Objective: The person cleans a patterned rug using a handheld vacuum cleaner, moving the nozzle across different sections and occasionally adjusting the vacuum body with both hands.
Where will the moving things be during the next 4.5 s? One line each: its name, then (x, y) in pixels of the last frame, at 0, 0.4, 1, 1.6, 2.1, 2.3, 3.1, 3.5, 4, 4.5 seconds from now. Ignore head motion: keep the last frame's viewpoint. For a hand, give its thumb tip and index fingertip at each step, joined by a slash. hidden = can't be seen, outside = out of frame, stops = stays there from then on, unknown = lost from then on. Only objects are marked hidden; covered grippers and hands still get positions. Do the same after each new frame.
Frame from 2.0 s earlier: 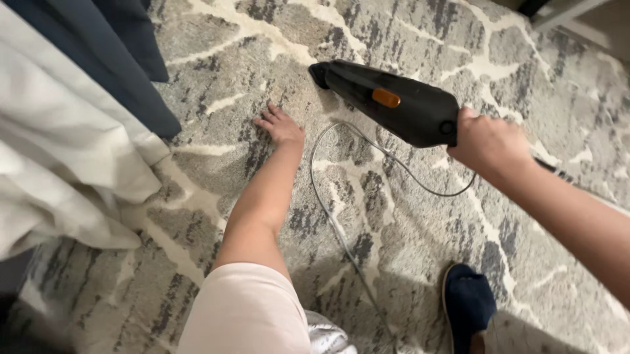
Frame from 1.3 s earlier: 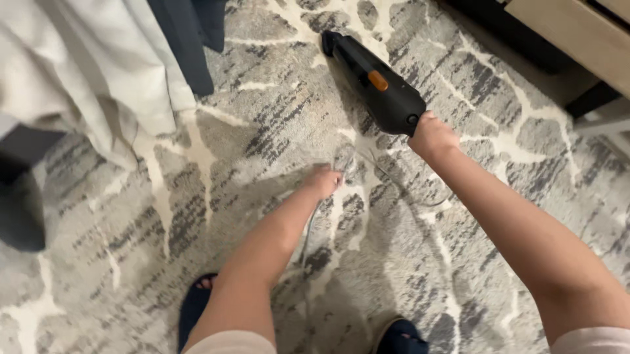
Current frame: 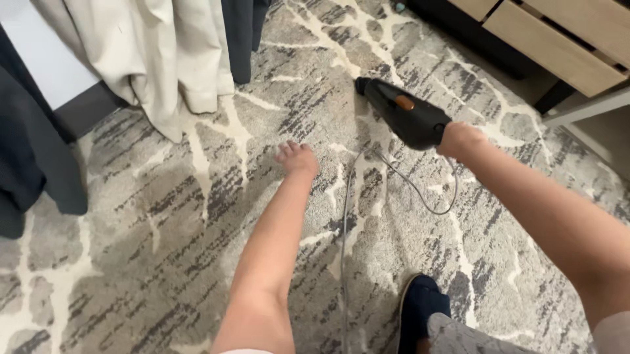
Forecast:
black corded handheld vacuum cleaner: (411, 115) (405, 131) (412, 119) (415, 99) (405, 76) (393, 69) (413, 111) (409, 139) (387, 99) (408, 105)
left hand: (308, 158)/(301, 143) (343, 142)/(331, 115) (354, 154)/(347, 126) (333, 153)/(318, 129) (347, 157)/(333, 135) (337, 163)/(324, 142) (312, 171)/(299, 151) (319, 177)/(309, 154) (316, 175)/(307, 155) (315, 171)/(299, 151)
right hand: (444, 150)/(456, 141) (441, 170)/(458, 158) (440, 149)/(456, 145) (447, 127)/(463, 115) (435, 102)/(444, 90) (419, 99)/(427, 85) (449, 144)/(466, 147) (446, 184)/(460, 177) (414, 141)/(431, 134) (441, 141)/(445, 144)

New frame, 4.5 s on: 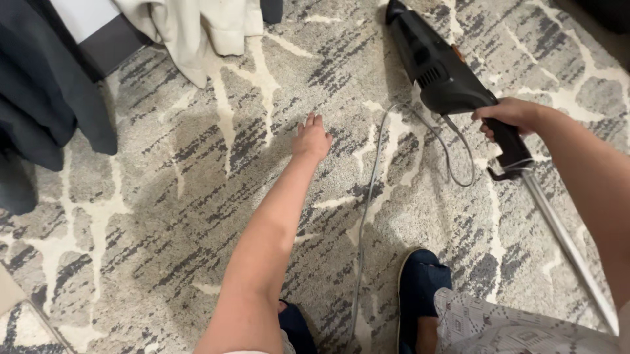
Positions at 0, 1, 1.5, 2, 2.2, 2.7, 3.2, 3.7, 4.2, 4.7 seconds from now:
black corded handheld vacuum cleaner: (443, 75) (402, 174) (395, 174) (393, 179) (395, 179) (391, 181) (396, 183) (406, 188) (389, 171) (424, 108)
left hand: (333, 136)/(319, 115) (348, 129)/(332, 125) (357, 124)/(344, 121) (359, 135)/(331, 142) (359, 136)/(330, 143) (359, 135)/(330, 144) (350, 141)/(343, 136) (372, 135)/(330, 158) (355, 116)/(329, 126) (387, 92)/(374, 87)
right hand: (474, 118)/(478, 121) (462, 183)/(452, 175) (324, 132)/(321, 122) (322, 131)/(320, 128) (313, 119)/(312, 115) (314, 127)/(303, 118) (353, 146)/(365, 124) (380, 163)/(387, 145) (432, 230)/(427, 216) (455, 151)/(476, 148)

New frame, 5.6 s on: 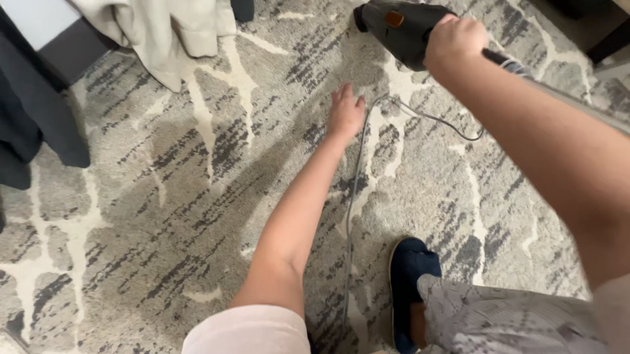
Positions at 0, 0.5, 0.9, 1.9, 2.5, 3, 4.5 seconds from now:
black corded handheld vacuum cleaner: (409, 31) (399, 2) (424, 44) (397, 13) (389, 15) (389, 86) (398, 68)
left hand: (365, 97)/(349, 82) (341, 107)/(328, 86) (345, 114)/(333, 94) (341, 110)/(327, 89) (328, 113)/(315, 91) (333, 121)/(315, 100) (319, 125)/(301, 105)
right hand: (439, 53)/(463, 28) (435, 26)/(443, 3) (451, 77)/(489, 37) (407, 52)/(448, 25) (416, 49)/(432, 19) (443, 112)/(455, 93) (434, 105)/(464, 77)

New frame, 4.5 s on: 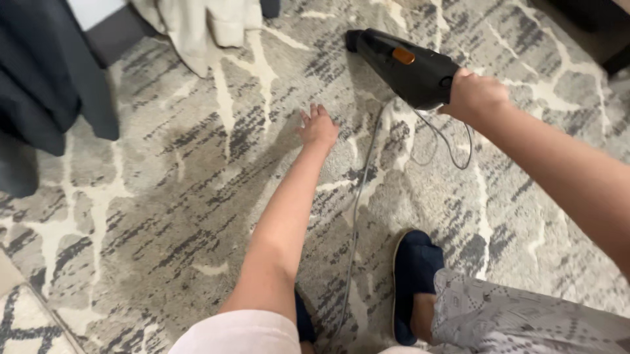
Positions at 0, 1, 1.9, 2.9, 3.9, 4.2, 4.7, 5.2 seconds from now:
black corded handheld vacuum cleaner: (413, 72) (371, 47) (386, 84) (351, 39) (369, 108) (364, 99) (351, 68) (358, 73)
left hand: (337, 123)/(321, 104) (334, 124)/(317, 106) (322, 128)/(306, 110) (315, 129)/(299, 112) (310, 132)/(296, 115) (307, 135)/(290, 119) (303, 138)/(287, 120) (298, 145)/(279, 130)
right hand: (446, 106)/(475, 81) (380, 84)/(424, 64) (406, 120)/(452, 96) (360, 75)/(402, 48) (389, 147)/(432, 118) (379, 138)/(425, 111) (371, 106)/(409, 84) (381, 112)/(418, 91)

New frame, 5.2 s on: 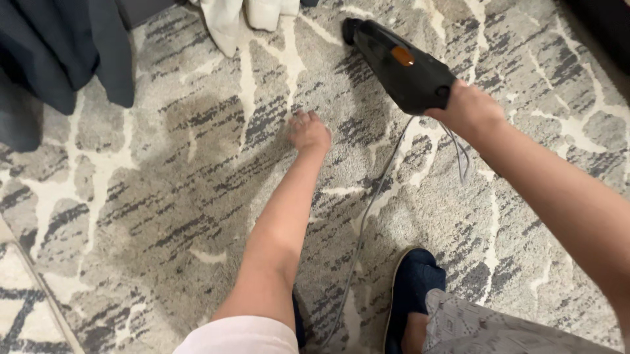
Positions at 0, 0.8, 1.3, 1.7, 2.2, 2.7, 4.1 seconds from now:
black corded handheld vacuum cleaner: (409, 72) (406, 114) (378, 67) (392, 61) (415, 115) (418, 138) (385, 117)
left hand: (325, 133)/(308, 113) (330, 137)/(314, 116) (321, 131)/(304, 115) (308, 124)/(298, 109) (336, 131)/(321, 125) (384, 110)/(363, 96) (374, 65)/(335, 69)
right hand: (424, 116)/(465, 102) (423, 159)/(470, 139) (390, 108)/(434, 87) (410, 106)/(450, 85) (445, 159)/(486, 138) (434, 186)/(483, 160) (392, 146)/(417, 112)

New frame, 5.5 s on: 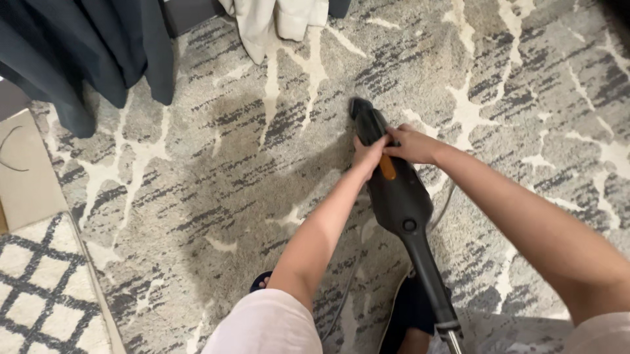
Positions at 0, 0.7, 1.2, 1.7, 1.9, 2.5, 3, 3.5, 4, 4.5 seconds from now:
black corded handheld vacuum cleaner: (396, 187) (392, 170) (379, 141) (378, 183) (380, 207) (368, 179) (359, 151) (355, 181) (360, 228) (335, 173)
left hand: (388, 137)/(355, 136) (379, 116)/(349, 116) (365, 87)/(333, 94) (366, 133)/(328, 129) (367, 152)/(327, 149) (352, 124)/(313, 123) (341, 98)/(304, 99) (339, 129)/(300, 128) (336, 174)/(298, 174) (310, 123)/(272, 124)
right hand: (385, 149)/(388, 127) (372, 108)/(370, 102) (354, 80)/(353, 74) (358, 125)/(351, 113) (356, 143)/(353, 132) (344, 119)/(335, 106) (333, 91)/(325, 84) (330, 123)/(322, 114) (324, 168)/(314, 157) (304, 118)/(296, 109)

